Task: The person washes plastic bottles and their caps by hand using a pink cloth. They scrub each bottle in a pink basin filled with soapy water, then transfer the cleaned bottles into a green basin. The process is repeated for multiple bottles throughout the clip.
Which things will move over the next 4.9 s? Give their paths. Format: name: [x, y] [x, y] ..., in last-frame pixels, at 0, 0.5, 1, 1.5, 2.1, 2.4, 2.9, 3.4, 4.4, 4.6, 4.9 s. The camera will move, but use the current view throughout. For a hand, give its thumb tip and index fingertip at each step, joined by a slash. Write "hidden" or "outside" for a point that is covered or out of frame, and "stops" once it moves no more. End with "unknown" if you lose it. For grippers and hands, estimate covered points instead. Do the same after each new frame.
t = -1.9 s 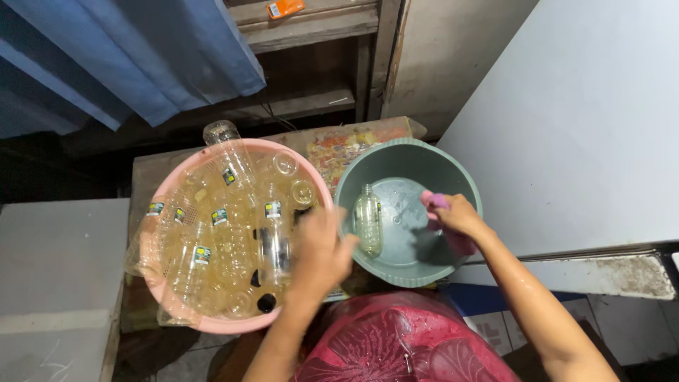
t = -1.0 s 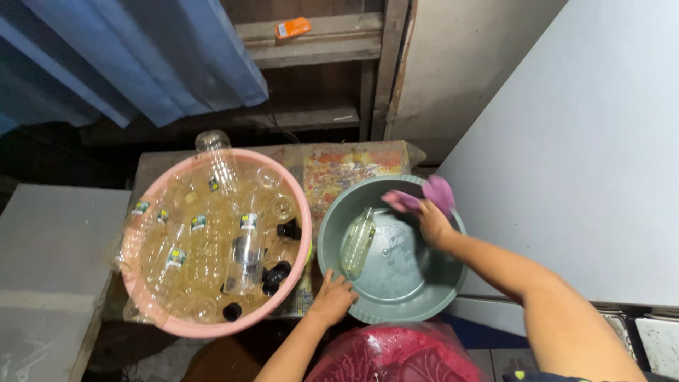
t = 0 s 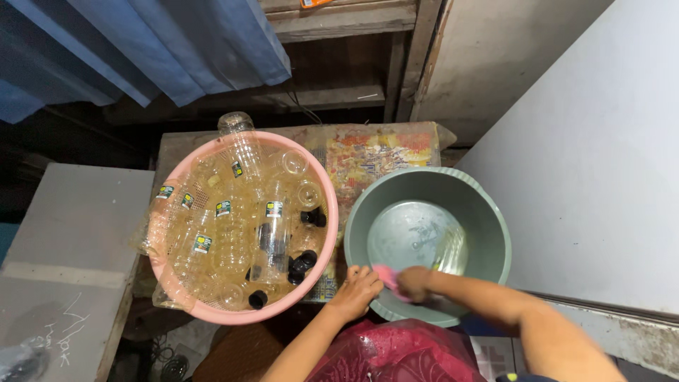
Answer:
pink and purple cloth: [387, 279] [431, 238] [437, 233] [450, 201] [395, 197] [408, 163] [403, 188] [440, 211] [431, 206] [419, 176] [410, 135]
green plastic basin: [426, 246] [426, 244] [429, 225] stops
clear plastic bottle: [272, 238] [272, 238] [272, 238] [290, 220] [370, 202] [384, 235] [379, 186] [406, 222] [386, 238] stops
clear plastic bottle: hidden hidden hidden hidden hidden hidden hidden hidden [317, 140] [361, 141] [382, 184]
left hand: [369, 298]/[381, 289] [373, 294]/[380, 290] [378, 258]/[380, 247] [322, 220]/[293, 185] [376, 199]/[369, 173] [376, 203]/[409, 204] [388, 174]/[395, 166] [414, 200]/[406, 201] [337, 141]/[320, 130] [348, 160]/[334, 148] [389, 216]/[366, 165]
right hand: [399, 298]/[395, 293] [420, 259]/[422, 252] [453, 221]/[440, 217] [486, 178]/[459, 167] [390, 194]/[404, 175] [417, 152]/[404, 148] [401, 189]/[408, 168] [436, 202]/[432, 194] [447, 195]/[432, 190] [432, 179]/[417, 170] [394, 144]/[396, 131]

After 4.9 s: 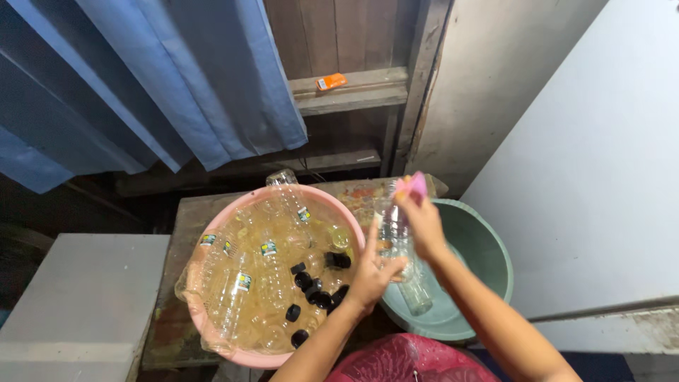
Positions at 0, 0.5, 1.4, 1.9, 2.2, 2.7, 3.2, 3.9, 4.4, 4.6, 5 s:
pink and purple cloth: [412, 190] [390, 192] [329, 247] [330, 203] [314, 255] [407, 230] [424, 237] [328, 178] [326, 190] [316, 185] [300, 270]
clear plastic bottle: [392, 236] [385, 242] [302, 235] [311, 255] [295, 237] [374, 229] [409, 275] stops
clear plastic bottle: hidden hidden hidden hidden hidden hidden [335, 231] [329, 239] [331, 241] [327, 249] [298, 239]
left hand: [403, 264]/[375, 220] [377, 271]/[365, 223] [309, 237]/[329, 223] [328, 232]/[317, 202] [295, 228]/[325, 224] [392, 274]/[391, 262] [349, 247]/[360, 215] [326, 258]/[301, 225] [310, 264]/[320, 239] [340, 264]/[299, 231] [273, 245]/[284, 224]
right hand: [399, 199]/[398, 188] [391, 186]/[383, 175] [328, 211]/[322, 176] [327, 171]/[318, 166] [328, 264]/[312, 251] [408, 225]/[403, 210] [428, 232]/[421, 223] [320, 197]/[316, 205] [313, 192]/[305, 191] [318, 190]/[318, 194] [306, 278]/[292, 247]

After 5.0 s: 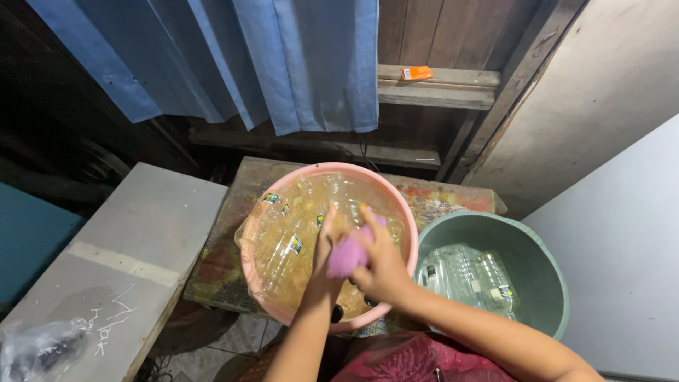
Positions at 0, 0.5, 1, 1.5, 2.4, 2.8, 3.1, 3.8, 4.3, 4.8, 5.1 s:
pink and purple cloth: [350, 250] [418, 207] [462, 244] [422, 197] [401, 171] [394, 188] [364, 232] [470, 265] [429, 222] [370, 216] [372, 213]
clear plastic bottle: [351, 221] [407, 232] [475, 301] hidden hidden hidden hidden hidden hidden hidden hidden
clear plastic bottle: hidden hidden [374, 231] [352, 207] [387, 221] [379, 215] [353, 222] hidden hidden hidden hidden
clear plastic bottle: [324, 245] [324, 245] [324, 245] [324, 245] [324, 245] [324, 245] [324, 245] [321, 235] [345, 219] [367, 243] [374, 251]
left hand: [330, 220]/[341, 204] [401, 236]/[406, 232] [389, 244]/[401, 212] [341, 222]/[333, 216] [363, 237]/[382, 223] [375, 217]/[369, 203] [336, 207]/[363, 207] [374, 251]/[342, 214] [351, 225]/[326, 197] [355, 228]/[352, 220] [359, 242]/[356, 224]
right hand: [353, 259]/[348, 226] [404, 201]/[396, 197] [453, 249]/[457, 230] [414, 200]/[402, 211] [391, 158]/[385, 165] [393, 167]/[376, 186] [359, 252]/[357, 228] [453, 238]/[456, 240] [438, 199]/[421, 202] [361, 200]/[355, 196] [362, 208]/[355, 200]

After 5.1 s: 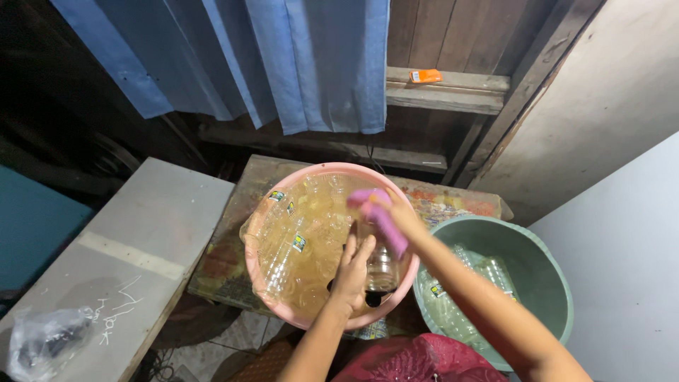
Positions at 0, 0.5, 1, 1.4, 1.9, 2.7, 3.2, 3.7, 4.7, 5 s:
pink and purple cloth: [379, 215] [399, 196] [387, 235] [433, 225] [466, 253] [379, 215] [385, 207] [393, 194] [461, 253] [453, 259]
clear plastic bottle: [380, 253] [388, 247] [363, 231] [422, 266] hidden hidden hidden hidden hidden hidden
clear plastic bottle: [283, 262] [283, 262] [283, 262] [283, 262] [283, 257] [384, 257] [388, 255] [387, 257] [444, 274] hidden
left hand: [365, 243]/[363, 226] [396, 241]/[370, 213] [351, 215]/[375, 217] [426, 257]/[421, 256] [303, 254]/[286, 227] [362, 230]/[382, 233] [365, 232]/[389, 237] [400, 253]/[374, 214] [407, 267]/[397, 259] [379, 256]/[366, 232]
right hand: [369, 210]/[362, 202] [392, 174]/[379, 176] [381, 218]/[378, 199] [417, 206]/[413, 209] [460, 239]/[457, 232] [369, 206]/[366, 200] [371, 202]/[374, 194] [389, 175]/[382, 186] [445, 251]/[439, 237] [444, 256]/[448, 244]

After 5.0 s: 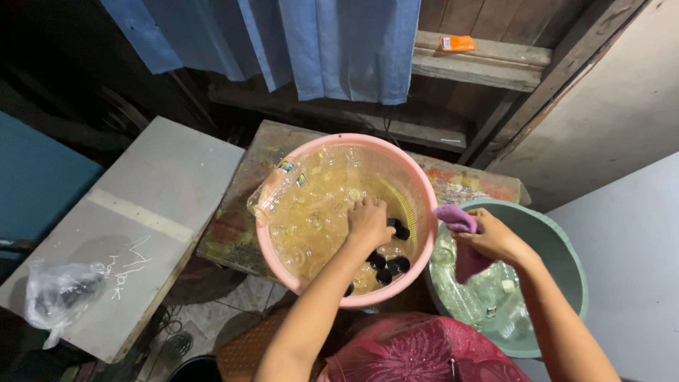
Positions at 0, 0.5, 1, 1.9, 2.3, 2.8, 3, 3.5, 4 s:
pink and purple cloth: [465, 240] [454, 223] [380, 194] [404, 173] [367, 218] [432, 199] [487, 226] [450, 241] [386, 192]
clear plastic bottle: [359, 209] [364, 202] [373, 219] [388, 224] [363, 220] [420, 225] [501, 276] hidden hidden
clear plastic bottle: hidden hidden hidden hidden hidden hidden hidden [305, 196] [361, 189]
left hand: [389, 231]/[377, 207] [367, 199]/[349, 189] [366, 209]/[373, 207] [395, 222]/[371, 194] [360, 189]/[377, 194] [424, 226]/[418, 224] [411, 236]/[402, 222] [331, 186]/[309, 155] [339, 191]/[343, 190]
right hand: [456, 237]/[461, 225] [447, 207]/[451, 182] [379, 194]/[375, 183] [403, 147]/[396, 163] [363, 235]/[365, 206] [422, 196]/[423, 173] [477, 227]/[473, 208] [448, 234]/[441, 216] [392, 191]/[401, 162]

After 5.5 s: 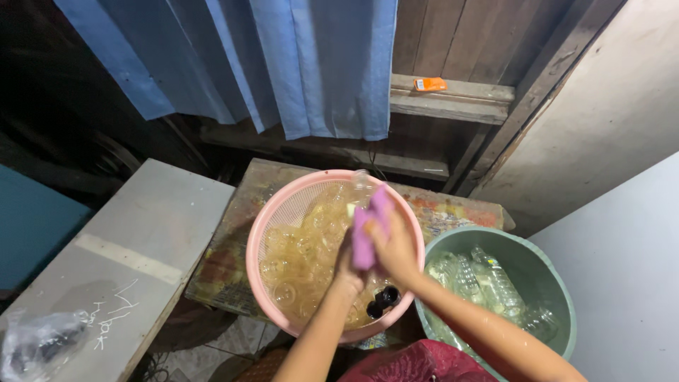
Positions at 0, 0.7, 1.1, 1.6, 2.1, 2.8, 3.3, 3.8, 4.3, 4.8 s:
pink and purple cloth: [369, 228] [400, 190] [384, 234] [478, 255] [451, 252] [396, 189] [404, 186] [412, 183] [373, 231] [401, 194]
clear plastic bottle: [359, 212] [385, 241] [368, 230] [481, 315] [481, 315] hidden hidden hidden hidden hidden
clear plastic bottle: hidden hidden hidden hidden [358, 246] [381, 240] [390, 239] [382, 230] [361, 213] [399, 250]
left hand: [374, 226]/[380, 225] [386, 235]/[375, 217] [368, 220]/[384, 221] [422, 272]/[411, 262] [376, 251]/[360, 223] [375, 263]/[359, 225] [370, 239]/[383, 232] [378, 233]/[374, 217] [345, 220]/[366, 219] [374, 246]/[395, 243]
right hand: [370, 225]/[375, 202] [387, 181]/[381, 180] [387, 239]/[386, 223] [469, 241]/[466, 238] [449, 241]/[449, 228] [389, 197]/[392, 185] [387, 188]/[386, 180] [411, 173]/[395, 188] [369, 247]/[373, 213] [410, 177]/[396, 181]

